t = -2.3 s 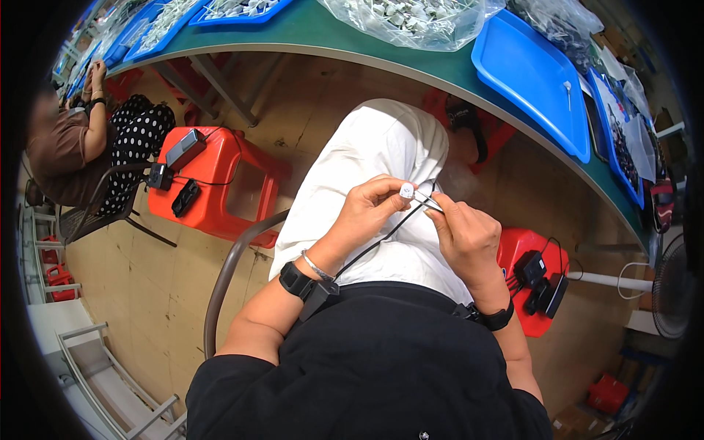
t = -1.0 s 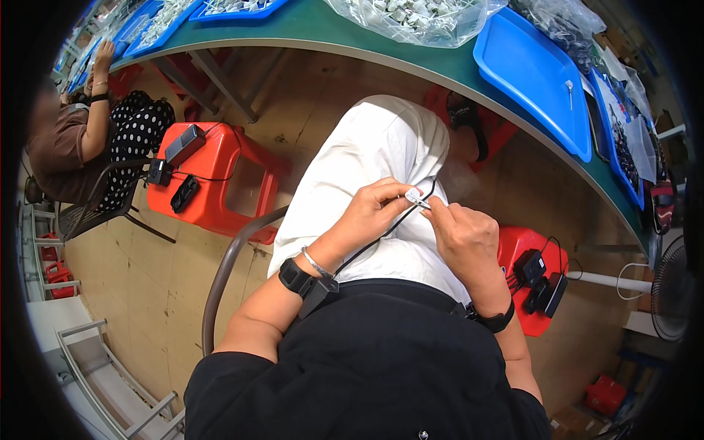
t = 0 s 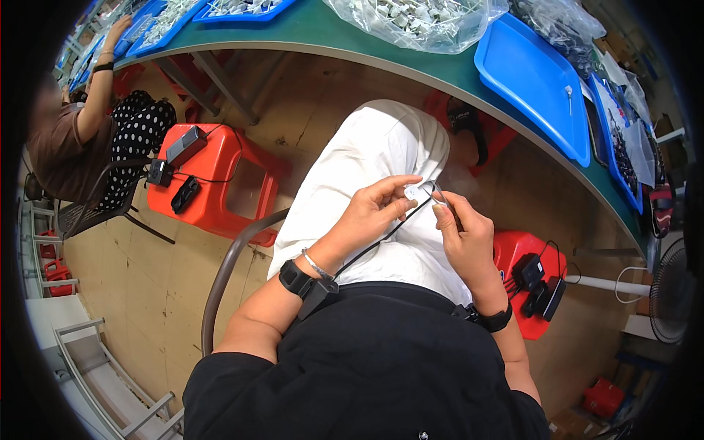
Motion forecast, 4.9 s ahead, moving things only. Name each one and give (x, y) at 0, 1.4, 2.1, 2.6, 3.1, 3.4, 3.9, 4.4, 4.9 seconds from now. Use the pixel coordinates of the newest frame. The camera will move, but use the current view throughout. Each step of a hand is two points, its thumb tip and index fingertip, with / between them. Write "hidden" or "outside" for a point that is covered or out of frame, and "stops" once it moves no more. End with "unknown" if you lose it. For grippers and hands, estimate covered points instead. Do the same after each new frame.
metal tweezers: (439, 195) (439, 207) (438, 209) (453, 199) (487, 186) (473, 188) (473, 185) (498, 177) (440, 203)
small white plastic part with stem: (414, 192) (414, 202) (415, 203) (437, 179) hidden hidden hidden hidden hidden
small white plastic part with stem: (569, 91) (569, 91) (569, 91) (569, 91) (569, 91) (559, 88) (550, 68) (466, 143) (417, 186)
left hand: (413, 204)/(420, 184) (416, 216)/(430, 196) (412, 207)/(422, 187) (428, 169)/(446, 153) (527, 19)/(520, 5) (562, 95)/(553, 75) (539, 68)/(531, 65) (461, 152)/(468, 146) (413, 192)/(421, 186)
right hand: (433, 209)/(438, 197) (419, 219)/(414, 205) (419, 213)/(414, 215) (434, 198)/(434, 190) (476, 182)/(476, 172) (471, 182)/(468, 174) (469, 178)/(463, 173) (491, 186)/(486, 175) (441, 211)/(447, 207)

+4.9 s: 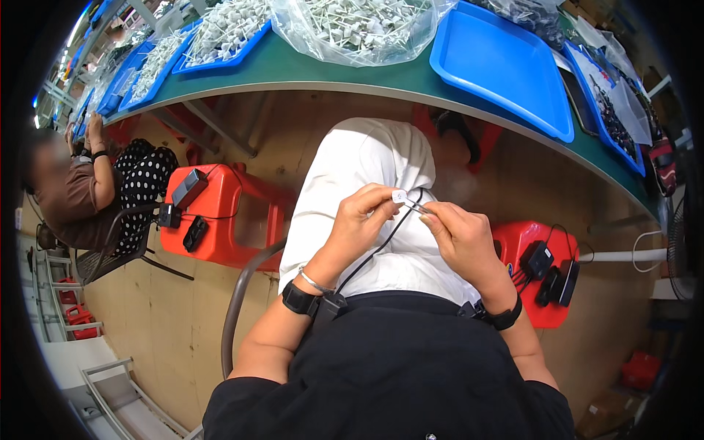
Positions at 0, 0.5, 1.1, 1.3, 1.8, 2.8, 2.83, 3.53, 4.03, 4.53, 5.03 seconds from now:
metal tweezers: (421, 209) (416, 213) (410, 217) (410, 219) (412, 220) (411, 219) (411, 219) (410, 219) (410, 219) (411, 214) (411, 209)
right hand: (423, 217)/(430, 212) (420, 222)/(430, 221) (415, 227)/(427, 228) (415, 229)/(426, 229) (417, 221)/(411, 240) (417, 219)/(408, 238) (417, 219)/(408, 238) (415, 219)/(407, 239) (415, 221)/(408, 240) (414, 220)/(419, 226) (414, 215)/(426, 220)

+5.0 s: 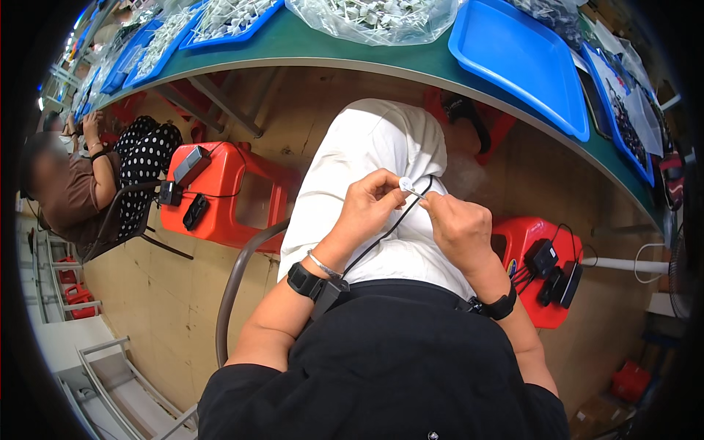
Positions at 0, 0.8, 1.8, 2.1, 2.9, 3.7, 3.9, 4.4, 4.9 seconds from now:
right hand: (423, 202)/(435, 208) (422, 208)/(432, 196) (423, 207)/(431, 192) (423, 208)/(431, 192) (420, 208)/(428, 202) (423, 207)/(432, 216) stops

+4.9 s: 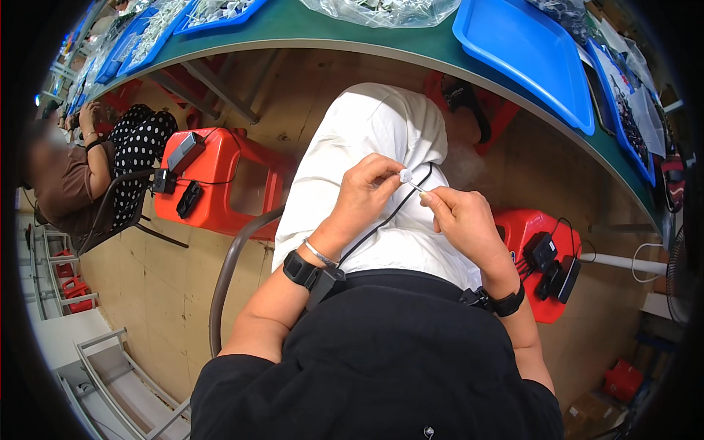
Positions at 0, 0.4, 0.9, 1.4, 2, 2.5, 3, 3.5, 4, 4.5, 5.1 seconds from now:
right hand: (425, 196)/(432, 209) (427, 196)/(435, 205) (426, 192)/(437, 193) (427, 196)/(441, 194) (423, 196)/(438, 199) (425, 193)/(436, 203) (419, 201)/(429, 204) (423, 197)/(440, 198) (426, 197)/(440, 193) (427, 198)/(443, 196) (427, 197)/(443, 201)

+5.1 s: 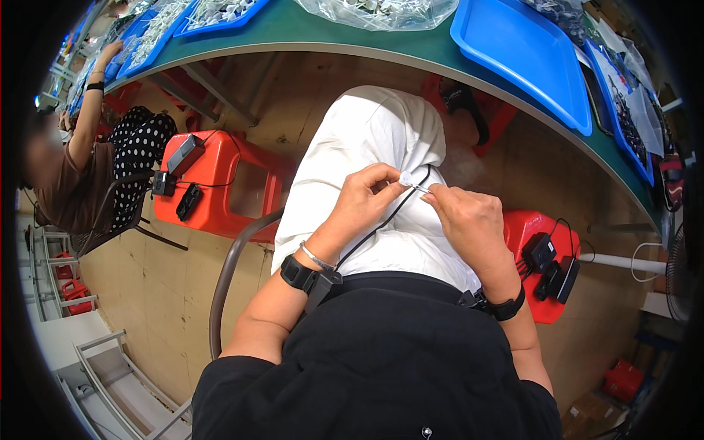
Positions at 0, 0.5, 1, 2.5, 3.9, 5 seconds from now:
metal tweezers: (425, 190) (427, 192) (424, 191) (422, 192) (420, 189) (501, 177)
right hand: (426, 199)/(441, 203) (427, 201)/(443, 204) (426, 201)/(441, 200) (425, 203)/(437, 192) (421, 198)/(432, 186) (487, 167)/(496, 152)

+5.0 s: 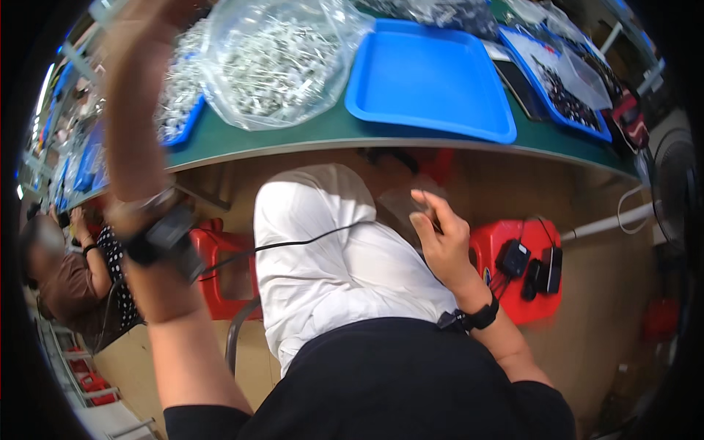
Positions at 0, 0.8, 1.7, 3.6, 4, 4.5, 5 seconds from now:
metal tweezers: (430, 216) (499, 144) (588, 189) hidden hidden (536, 11) (559, 198)
empty blue plastic tray: (429, 80) (416, 74) (480, 79) (109, 189) (106, 191) (93, 189) (110, 178)
blue tray filled with white plastic parts: hidden hidden hidden hidden hidden outside (475, 108)
left hand: outside (89, 108)/(114, 66) (423, 128)/(425, 131) (134, 224)/(139, 221) (132, 232)/(136, 223) (122, 246)/(126, 236) (129, 247)/(133, 234)
right hand: (414, 212)/(419, 194) (491, 118)/(483, 136) (569, 180)/(571, 186) unknown

